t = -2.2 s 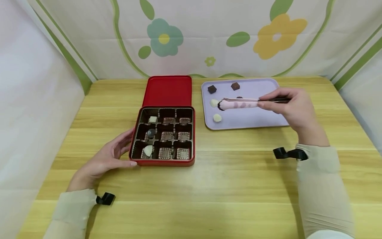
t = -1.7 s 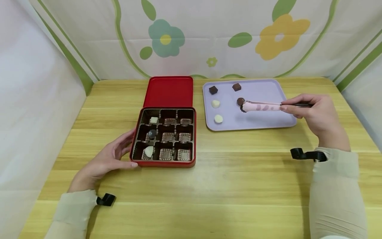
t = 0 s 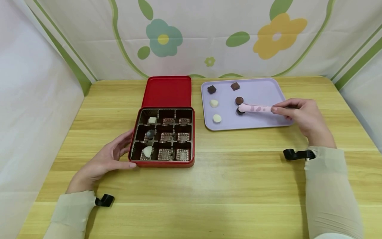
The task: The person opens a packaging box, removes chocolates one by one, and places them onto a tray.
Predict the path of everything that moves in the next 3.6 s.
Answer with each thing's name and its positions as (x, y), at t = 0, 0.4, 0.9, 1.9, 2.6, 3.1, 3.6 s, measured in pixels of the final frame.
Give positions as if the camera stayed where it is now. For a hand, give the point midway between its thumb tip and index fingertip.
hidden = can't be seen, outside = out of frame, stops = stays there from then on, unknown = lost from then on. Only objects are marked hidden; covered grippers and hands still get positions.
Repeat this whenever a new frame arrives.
pink paw-shaped tongs: (267, 109) (271, 111) (268, 111) (266, 111) (273, 110) (272, 109) (251, 103)
right hand: (275, 108) (278, 110) (276, 109) (273, 110) (281, 109) (280, 109) (258, 102)

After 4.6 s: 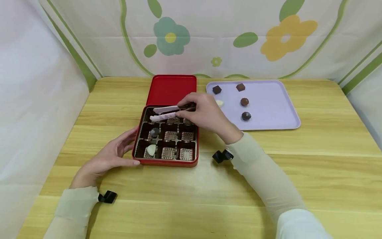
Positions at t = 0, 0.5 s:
pink paw-shaped tongs: (173, 112) (161, 112)
right hand: (176, 110) (164, 109)

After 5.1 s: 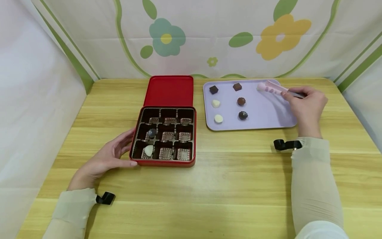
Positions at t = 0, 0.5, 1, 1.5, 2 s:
pink paw-shaped tongs: (281, 92) (281, 90) (281, 92) (283, 87) (257, 80)
right hand: (287, 89) (287, 88) (286, 90) (288, 87) (263, 80)

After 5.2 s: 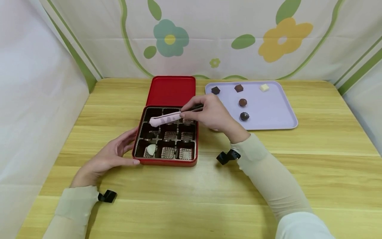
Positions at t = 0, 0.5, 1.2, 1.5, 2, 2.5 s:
pink paw-shaped tongs: (176, 116) (164, 124) (159, 124) (156, 125) (155, 128) (163, 124)
right hand: (180, 115) (167, 122) (162, 118) (160, 120) (162, 124) (167, 121)

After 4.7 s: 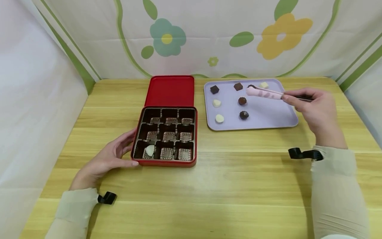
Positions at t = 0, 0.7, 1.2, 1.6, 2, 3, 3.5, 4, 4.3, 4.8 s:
pink paw-shaped tongs: (278, 95) (288, 102) (295, 101) (290, 101) (295, 101) (291, 101) (295, 101) (276, 96) (248, 102) (204, 120)
dark heart-shaped chocolate: (251, 88) (261, 97) (261, 96) (262, 97) (266, 96) (264, 97) (265, 99) stops
right hand: (286, 96) (295, 102) (302, 100) (298, 100) (302, 100) (299, 101) (302, 101) (284, 96) (256, 102) (211, 120)

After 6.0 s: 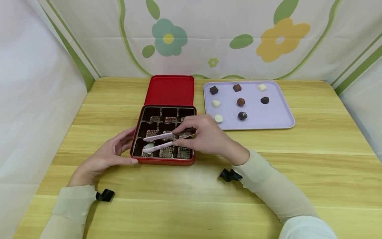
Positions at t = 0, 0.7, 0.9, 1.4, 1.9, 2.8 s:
pink paw-shaped tongs: (169, 140) (150, 142) (150, 144) (158, 138) (164, 135) (203, 114)
white heart-shaped chocolate: (149, 148) (149, 148) (149, 148) (143, 148) (143, 148) (174, 122)
right hand: (172, 141) (150, 144) (151, 145) (160, 136) (168, 133) (211, 112)

